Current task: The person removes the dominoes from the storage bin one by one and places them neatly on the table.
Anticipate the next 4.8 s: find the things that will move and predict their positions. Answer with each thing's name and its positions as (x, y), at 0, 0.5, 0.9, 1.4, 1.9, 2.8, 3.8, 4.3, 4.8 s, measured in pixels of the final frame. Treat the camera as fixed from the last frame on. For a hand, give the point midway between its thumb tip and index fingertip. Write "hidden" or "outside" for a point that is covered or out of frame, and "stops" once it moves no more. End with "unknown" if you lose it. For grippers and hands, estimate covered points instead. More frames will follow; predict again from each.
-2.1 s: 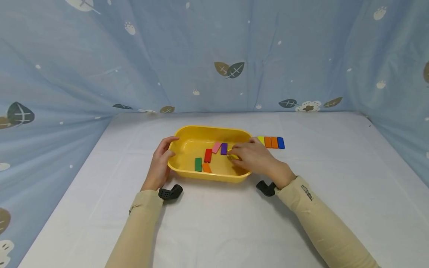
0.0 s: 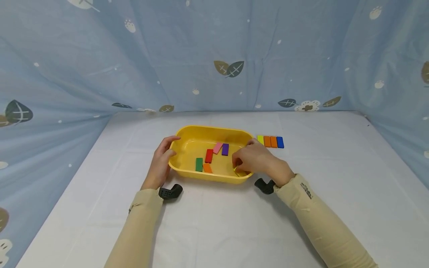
yellow domino: (238, 170) (237, 168) (240, 145) (254, 129) (272, 124) (289, 139) (288, 142) stops
right hand: (235, 170) (231, 164) (236, 140) (251, 124) (270, 118) (290, 134) (288, 143) stops

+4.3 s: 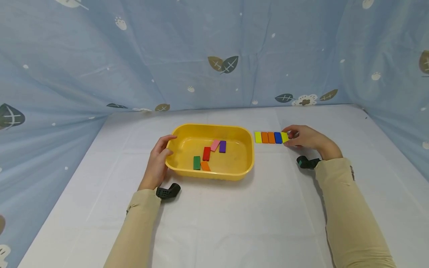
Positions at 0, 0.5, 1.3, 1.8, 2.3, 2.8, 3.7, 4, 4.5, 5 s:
right hand: (284, 138) (284, 138) (286, 119) (259, 116) (225, 137) (210, 159) (197, 165) (198, 168) (200, 171) (201, 170)

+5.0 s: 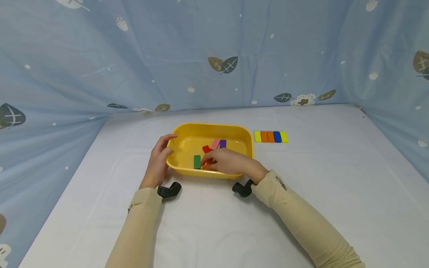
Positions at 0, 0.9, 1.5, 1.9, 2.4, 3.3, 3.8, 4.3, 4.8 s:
orange domino: (208, 163) (211, 147) (233, 133) (256, 126) (285, 128) (292, 138) stops
right hand: (202, 169) (209, 144) (232, 127) (253, 117) (284, 120) (290, 130) (290, 135) stops

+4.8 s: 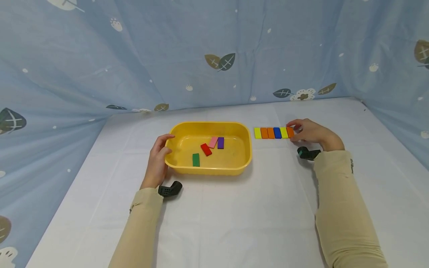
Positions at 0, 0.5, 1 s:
right hand: (290, 133) (288, 116) (263, 108)

